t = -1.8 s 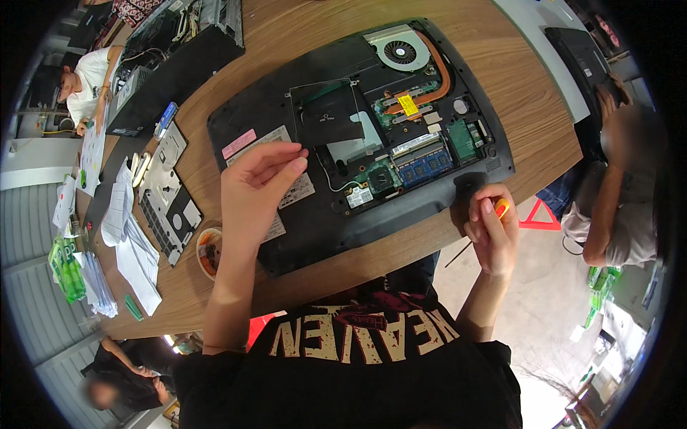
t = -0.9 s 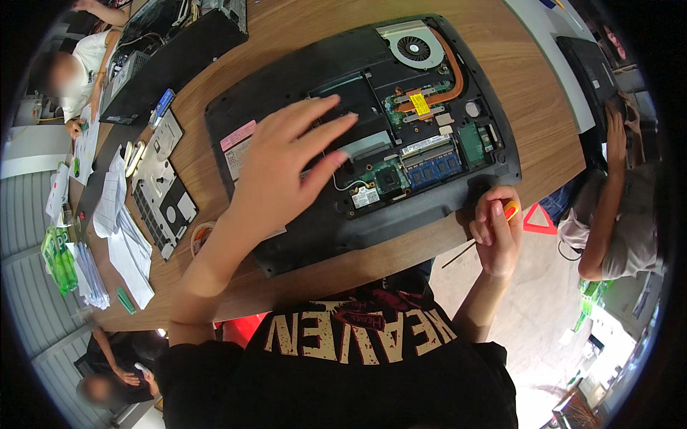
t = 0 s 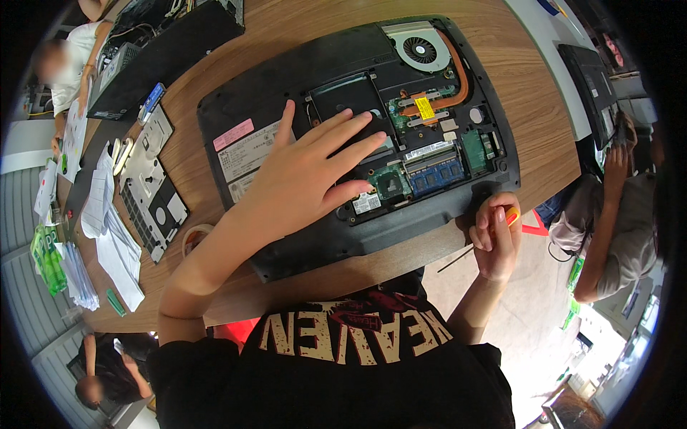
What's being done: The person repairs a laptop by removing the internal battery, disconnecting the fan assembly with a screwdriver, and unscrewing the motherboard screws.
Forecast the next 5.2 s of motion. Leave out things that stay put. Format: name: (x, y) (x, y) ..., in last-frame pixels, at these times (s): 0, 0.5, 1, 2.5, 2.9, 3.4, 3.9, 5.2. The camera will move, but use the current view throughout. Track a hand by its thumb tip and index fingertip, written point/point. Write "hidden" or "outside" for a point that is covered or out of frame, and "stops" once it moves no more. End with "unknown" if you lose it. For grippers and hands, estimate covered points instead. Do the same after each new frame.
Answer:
orange-handled screwdriver: (508, 219) (509, 218) (539, 182) (440, 169) (451, 153) (485, 168) (484, 198) (490, 202)
black hard drive caddy: (348, 102) (350, 111) (348, 108) (349, 118) (358, 108) (352, 114) stops
left hand: (358, 187)/(383, 138) (332, 190)/(346, 130) (335, 194)/(344, 126) (308, 162)/(315, 114) (218, 103)/(221, 73) (178, 258)/(174, 252) (206, 251)/(204, 245) (183, 268)/(182, 263)
right hand: (502, 209)/(492, 201) (503, 209)/(495, 200) (526, 174)/(509, 163) (444, 168)/(401, 135) (442, 145)/(412, 123) (455, 153)/(440, 132) (457, 183)/(446, 170) (462, 193)/(454, 179)

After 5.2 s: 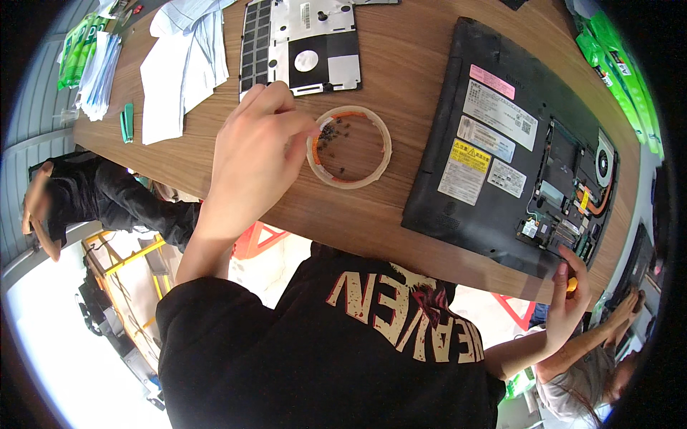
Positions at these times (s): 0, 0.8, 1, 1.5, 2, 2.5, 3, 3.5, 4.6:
orange-handled screwdriver: (571, 284) (572, 283) (572, 286) (569, 287) (568, 290) (567, 291) (561, 297) (558, 304) (554, 307)
small black screw: hidden hidden hidden hidden hidden (336, 129) (348, 121) (363, 112) (547, 125)
left hand: (300, 137)/(306, 132) (301, 127)/(313, 116) (323, 122)/(328, 116) (321, 129)/(326, 119) (321, 128)/(325, 120) (322, 128)/(324, 121) (328, 134)/(329, 126) (352, 115)/(357, 106) (541, 116)/(547, 114)
right hand: (562, 265)/(562, 252) (563, 263)/(563, 250) (564, 265)/(563, 251) (561, 269)/(561, 254) (559, 272)/(559, 257) (557, 273)/(557, 259) (553, 276)/(553, 264) (550, 285)/(556, 271) (547, 290)/(548, 282)

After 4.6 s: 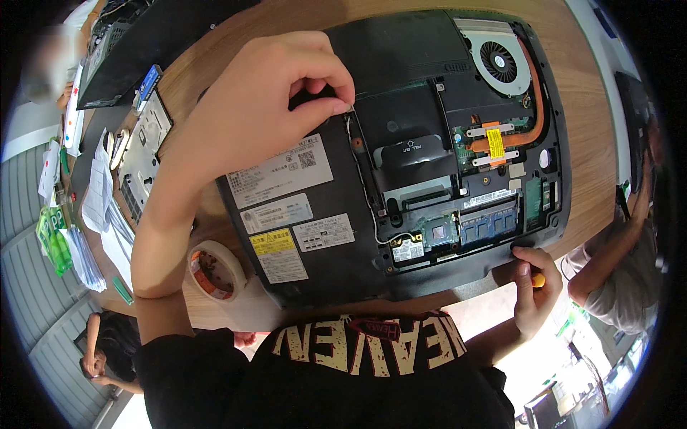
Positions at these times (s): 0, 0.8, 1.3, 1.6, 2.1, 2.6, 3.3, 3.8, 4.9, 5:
orange-handled screwdriver: (538, 280) (536, 282) (539, 295) (547, 311) (553, 304) (504, 130) (511, 146) (501, 181) (531, 184) (531, 183)
left hand: (335, 108)/(339, 97) (330, 104)/(333, 92) (334, 99)/(330, 86) (338, 92)/(333, 81) (348, 98)/(342, 89) (345, 99)/(337, 93) (348, 108)/(342, 101) (334, 120)/(339, 109) (326, 142)/(345, 119) (325, 141)/(345, 119)
right hand: (519, 263)/(517, 253) (516, 265)/(516, 254) (521, 276)/(519, 264) (529, 289)/(530, 277) (533, 275)/(532, 258) (503, 130)/(449, 81) (514, 142)/(466, 95) (500, 166)/(456, 103) (520, 168)/(479, 115) (521, 169)/(481, 116)

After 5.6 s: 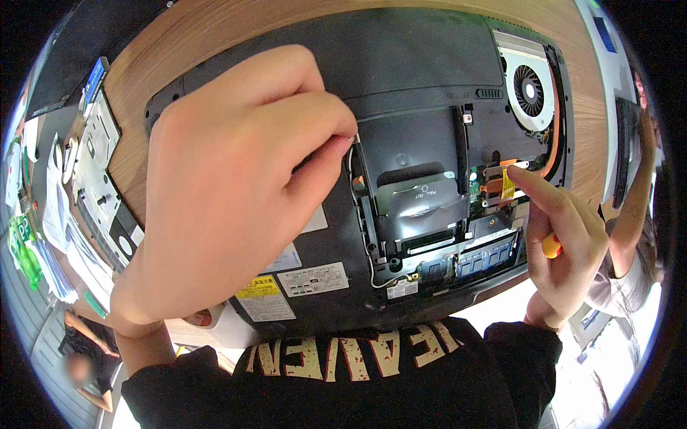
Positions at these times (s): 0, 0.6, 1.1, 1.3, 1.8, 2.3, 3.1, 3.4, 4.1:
orange-handled screwdriver: (552, 247) (466, 254) (464, 255) (465, 258) (466, 261) (466, 263) (488, 269) (501, 286) (522, 293)
left hand: (321, 138)/(335, 127) (320, 141)/(327, 129) (326, 145)/(330, 133) (332, 143)/(341, 135) (349, 146)/(359, 139) (338, 144)/(347, 132) (342, 134)/(347, 118) (346, 124)/(342, 110) (344, 103)/(343, 88)
right hand: (538, 215)/(520, 166) (445, 225)/(414, 177) (438, 225)/(414, 177) (438, 227)/(413, 181) (441, 231)/(413, 186) (439, 230)/(416, 187) (454, 234)/(446, 201) (470, 243)/(462, 221) (496, 252)/(493, 235)

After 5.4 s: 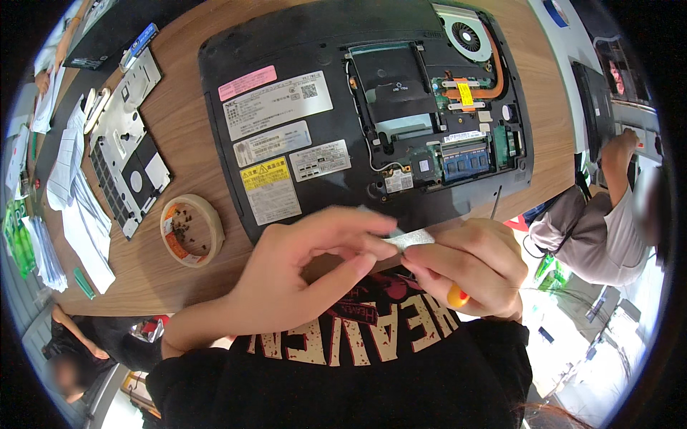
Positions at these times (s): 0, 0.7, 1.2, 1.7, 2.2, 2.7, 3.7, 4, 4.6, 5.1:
orange-handled screwdriver: (460, 292) (519, 233) (526, 235) (532, 221) (530, 212) (539, 202) (539, 264) (539, 273) (532, 270) (526, 266)
black hard drive caddy: (394, 84) (394, 85) (402, 84) (398, 82) (405, 91) (401, 91) (399, 82) (455, 51) (401, 62) (403, 60)
small black screw: (400, 253) (478, 205) (486, 205) (492, 192) (492, 188) (498, 173) (516, 233) (518, 243) (510, 242) (504, 238)
left hand: (366, 262)/(377, 211) (331, 136)/(370, 136) (331, 121)/(376, 130) (330, 142)/(381, 132) (348, 166)/(382, 150) (344, 168)/(379, 149) (411, 79)/(429, 78) (418, 8)/outside (370, 78)/(362, 67) (369, 77)/(359, 60)
right hand: (414, 263)/(415, 244) (474, 210)/(485, 199) (480, 210)/(493, 196) (486, 197)/(498, 184) (484, 193)/(499, 180) (490, 180)/(505, 163) (510, 237)/(524, 235) (512, 247)/(526, 245) (506, 243)/(517, 243) (500, 241)/(511, 241)

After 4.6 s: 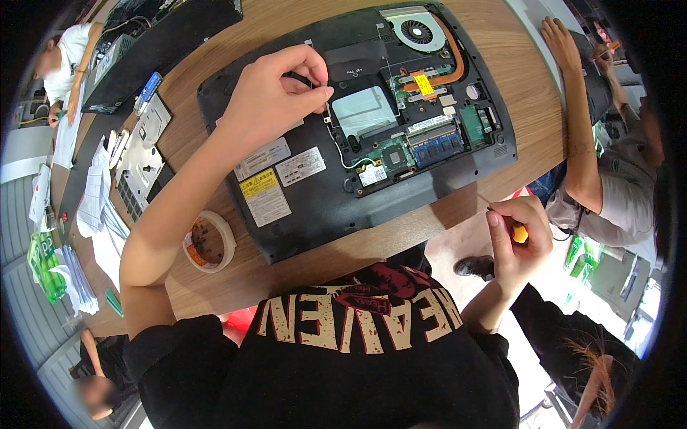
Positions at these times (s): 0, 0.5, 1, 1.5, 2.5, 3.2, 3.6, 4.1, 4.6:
orange-handled screwdriver: (520, 233) (512, 230) (511, 226) (512, 225) (507, 219) (507, 206) (505, 197) (506, 205) (506, 205)
black hard drive caddy: (352, 71) (354, 68) (326, 56) (361, 98) (354, 96) (350, 67) (352, 50) (362, 97) (361, 98)
small black screw: (489, 208) (484, 206) (481, 203) (483, 204) (478, 200) (479, 188) (476, 181) (478, 188) (477, 187)
left hand: (326, 91)/(318, 84) (326, 90)/(315, 78) (326, 30)/(324, 11) (369, 62)/(389, 63) (366, 86)/(388, 80) (311, 71)/(316, 44) (318, 41)/(339, 17) (371, 94)/(391, 94) (359, 82)/(392, 80)
right hand: (487, 210)/(496, 207) (480, 209)/(491, 207) (479, 207)/(489, 204) (481, 206)/(490, 203) (475, 204)/(485, 198) (474, 192)/(483, 186) (471, 185)/(480, 179) (473, 191)/(483, 186) (474, 191)/(483, 186)

